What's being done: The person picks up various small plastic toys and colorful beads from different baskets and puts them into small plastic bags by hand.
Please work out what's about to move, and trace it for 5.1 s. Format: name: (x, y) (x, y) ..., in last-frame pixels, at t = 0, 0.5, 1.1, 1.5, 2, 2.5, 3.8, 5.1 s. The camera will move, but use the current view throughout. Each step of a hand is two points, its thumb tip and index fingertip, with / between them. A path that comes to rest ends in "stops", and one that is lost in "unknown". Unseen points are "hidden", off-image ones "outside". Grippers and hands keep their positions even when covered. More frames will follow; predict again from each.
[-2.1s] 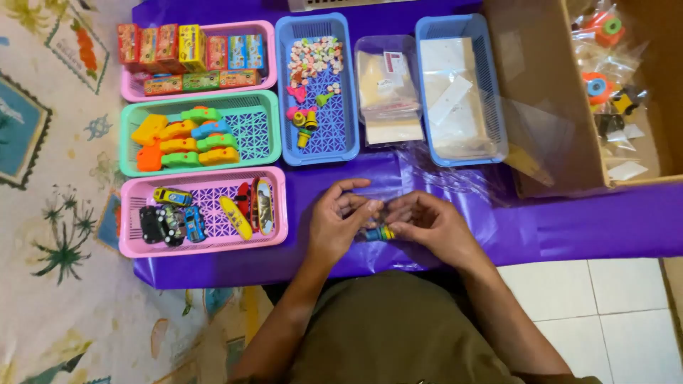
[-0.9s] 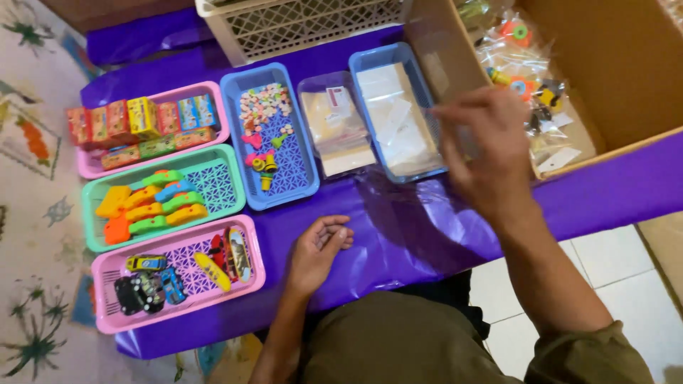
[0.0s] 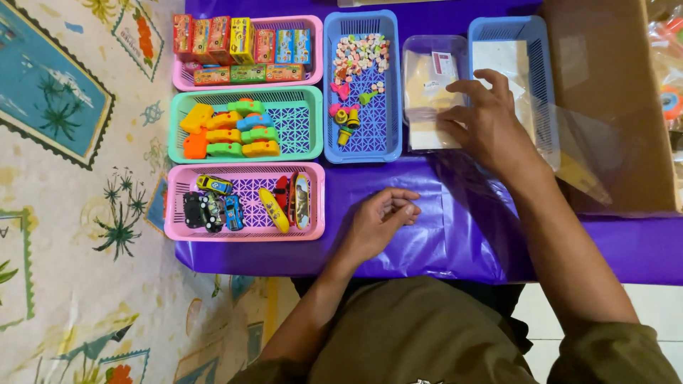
small clear plastic bag: (435, 98) (429, 180) (411, 214) (415, 232) (392, 225) stops
small pink toy piece 1: (335, 110) (335, 110) (335, 110) (335, 110) (335, 110) hidden (320, 211) (311, 215)
left hand: (410, 208)/(416, 194) (413, 215)/(401, 174) (409, 227)/(403, 217) (396, 225)/(385, 194) (381, 214)/(372, 185) (375, 206)/(370, 182) (290, 178)/(323, 146) (269, 181)/(313, 144)
right hand: (442, 124)/(446, 122) (469, 146)/(459, 149) (436, 224)/(438, 207) (420, 235)/(422, 223) (400, 167)/(399, 162) (360, 133)/(354, 128) (330, 173)/(319, 172) (349, 111)/(345, 111)

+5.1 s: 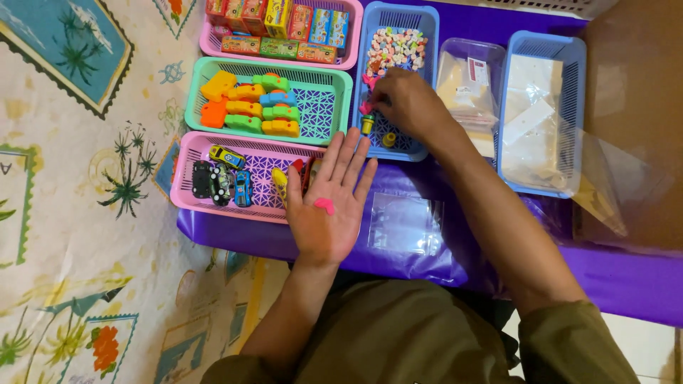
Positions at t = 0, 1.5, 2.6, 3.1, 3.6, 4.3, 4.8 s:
small pink toy piece 1: (323, 205) (339, 200) (342, 197) (348, 201) (342, 199) (339, 203) (339, 205)
small pink toy piece 2: (366, 107) (349, 195) (353, 194) (356, 198) (349, 196) stops
small pink toy piece 3: (370, 81) (370, 81) (341, 184) (353, 188) (346, 183) (345, 187) (345, 189)
small orange toy piece: hidden hidden (383, 89) (378, 88) (338, 187) (335, 189) (335, 192)
left hand: (292, 163)/(342, 132) (312, 164)/(352, 140) (317, 159)/(352, 141) (339, 160)/(369, 137) (327, 156)/(356, 137) (329, 165)/(355, 138) (334, 168)/(355, 140)
right hand: (377, 105)/(373, 105) (353, 149)/(340, 150) (355, 163)/(343, 160) (381, 87)/(385, 88) (360, 158)/(341, 150) (368, 81)/(372, 85) (364, 81)/(363, 76)

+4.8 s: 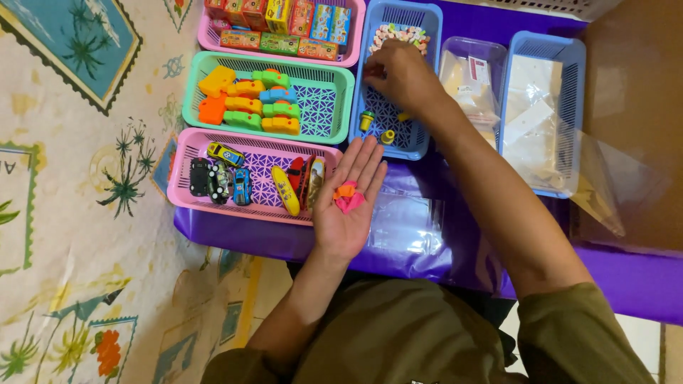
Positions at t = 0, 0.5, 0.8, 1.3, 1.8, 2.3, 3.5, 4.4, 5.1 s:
small pink toy piece 1: (344, 204) (347, 205) (345, 203) (353, 202) (339, 200) (333, 197) (370, 212) (409, 223) hidden
small pink toy piece 2: (355, 201) (358, 201) (356, 198) (362, 200) (353, 198) (347, 194) (379, 211) (410, 224) hidden
small pink toy piece 3: (349, 188) (353, 187) (350, 186) (355, 189) (343, 186) (338, 181) (375, 200) (412, 218) hidden
small orange toy piece: (345, 192) (349, 193) (346, 191) (353, 196) (338, 196) (335, 193) hidden (418, 220) (458, 233)
small pink toy piece 4: hidden hidden (388, 69) (360, 192) (346, 192) (342, 189) (377, 207) (416, 222) hidden
green cone-shaped toy: (408, 92) (408, 92) (408, 92) (408, 92) (408, 92) (401, 94) (447, 189) (450, 201) (450, 201)
left hand: (342, 168)/(361, 140) (344, 168)/(364, 140) (342, 166)/(362, 138) (350, 168)/(367, 140) (327, 160)/(353, 131) (324, 160)/(350, 129) (375, 182)/(390, 151) (400, 186)/(427, 160) (414, 202)/(430, 169)
right hand: (367, 79)/(366, 74) (382, 69)/(383, 75) (392, 57)/(398, 70) (375, 186)/(370, 181) (429, 110)/(425, 96) (400, 98)/(399, 92) (439, 194)/(439, 176) (403, 236)/(411, 205) (444, 229)/(444, 221)

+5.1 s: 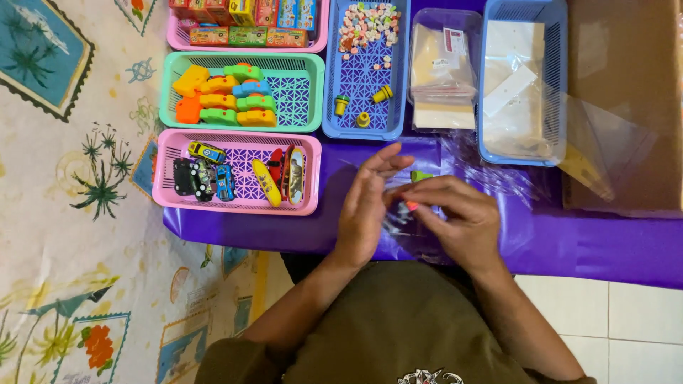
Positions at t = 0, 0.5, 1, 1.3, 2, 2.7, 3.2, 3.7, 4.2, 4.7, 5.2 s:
small clear plastic bag: (400, 219) (409, 217) (411, 218) (409, 216) (402, 210) (398, 211) (398, 213) (398, 222) (396, 206) (391, 203) (390, 206)
small pink toy piece 1: hidden hidden hidden hidden (392, 204) (383, 207) (380, 213) (377, 208) (375, 203) (372, 198) (379, 200)
small pink toy piece 2: hidden hidden hidden hidden (393, 205) (384, 208) (381, 215) (380, 210) (378, 205) (377, 200) (381, 205)
small pink toy piece 3: hidden hidden hidden hidden (393, 196) (388, 202) (385, 204) (380, 201) (375, 198) (370, 195) (376, 199)
small orange toy piece: (412, 205) (426, 209) (422, 214) (416, 222) hidden hidden hidden hidden hidden hidden hidden
small pink toy piece 4: hidden hidden hidden hidden (390, 202) (382, 207) (379, 212) (377, 207) (376, 202) (374, 197) (379, 202)
green cone-shaped toy: (419, 176) (419, 176) (419, 176) (419, 176) (419, 176) (417, 175) (442, 182) (397, 218) (402, 190) (400, 189) (388, 190)
left hand: (372, 179)/(393, 145) (403, 214)/(402, 205) (402, 208)/(398, 203) (402, 206)/(400, 202) (379, 194)/(383, 193) (375, 200)/(376, 198) (376, 200)/(378, 197) (393, 208)/(393, 202) (399, 210)/(398, 205) (376, 205)/(355, 144) (390, 203)/(383, 167)
right hand: (408, 204)/(407, 196) (425, 210)/(422, 202) (425, 211)/(418, 208) (421, 218)/(413, 220) (410, 239)/(411, 210) (435, 182)/(425, 168) (440, 190)/(443, 166) (409, 220)/(404, 224) (407, 200)/(419, 209) (407, 197)/(411, 196) (398, 193)/(399, 196)

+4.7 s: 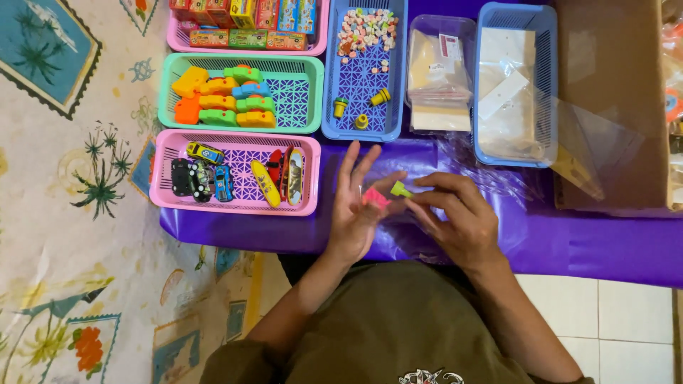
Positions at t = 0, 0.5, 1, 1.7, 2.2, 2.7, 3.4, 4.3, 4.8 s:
small clear plastic bag: (393, 203) (390, 207) (392, 205) (408, 196) (404, 209) (410, 210) (401, 205) (403, 221) (397, 225)
small pink toy piece 1: (374, 198) (379, 201) (383, 208) (390, 200) (399, 210) (413, 221) (404, 220) (410, 233) (402, 239)
small pink toy piece 2: (378, 201) (382, 206) (385, 210) (391, 202) (401, 212) (416, 223) (407, 222) (414, 234) (405, 241)
small pink toy piece 3: (371, 195) (377, 200) (382, 204) (392, 196) (399, 205) (413, 216) (403, 214) (409, 228) (402, 233)
small orange toy piece: hidden hidden (383, 211) (394, 210) (402, 209) (419, 222) (409, 219) (415, 232) (403, 242)
small pink toy piece 4: (376, 197) (380, 202) (384, 207) (389, 201) (398, 211) (410, 224) (401, 224) (408, 238) (401, 240)
green cone-shaped toy: (400, 190) (387, 191) (379, 188) (380, 186) (388, 203) (397, 220) (388, 221) (398, 235) (389, 239)
left hand: (378, 205)/(356, 145) (390, 204)/(382, 169) (373, 187)/(396, 163) (380, 196)/(378, 174) (392, 198)/(388, 180) (387, 196)/(386, 195) (377, 199)/(373, 184) (386, 217)/(382, 197) (382, 218)/(374, 199)
right hand: (408, 197)/(412, 196) (399, 193)/(400, 196) (404, 204)/(385, 190) (482, 184)/(478, 167) (426, 198)/(428, 196) (440, 196)/(443, 196) (424, 210)/(426, 202) (419, 220)/(432, 218) (395, 179)/(371, 167)

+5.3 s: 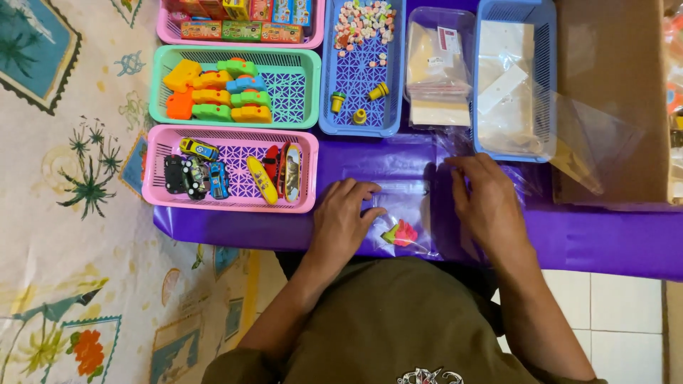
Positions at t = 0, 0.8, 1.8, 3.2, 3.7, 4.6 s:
small pink toy piece 1: (404, 234) (407, 229) (404, 226) (407, 221) stops
small pink toy piece 2: (408, 235) (410, 230) (406, 228) (410, 222) stops
small pink toy piece 3: (404, 228) (405, 224) (402, 222) (406, 216) stops
small orange toy piece: (404, 237) (407, 233) (403, 230) (407, 224) stops
small pink toy piece 4: (403, 235) (405, 230) (402, 227) (405, 222) stops
thin clear adhesive backing strip: hidden hidden (371, 189) (468, 156) (461, 144) hidden
left hand: (384, 214)/(376, 194) (378, 211)/(389, 207) (372, 226)/(381, 212) (374, 221)/(382, 202) (374, 220)/(381, 198) (379, 201)/(375, 190)
right hand: (454, 173)/(446, 162) (405, 203)/(404, 199) (371, 186)/(369, 182) (489, 142)/(488, 148) (470, 142)/(469, 141) (414, 193)/(405, 187)

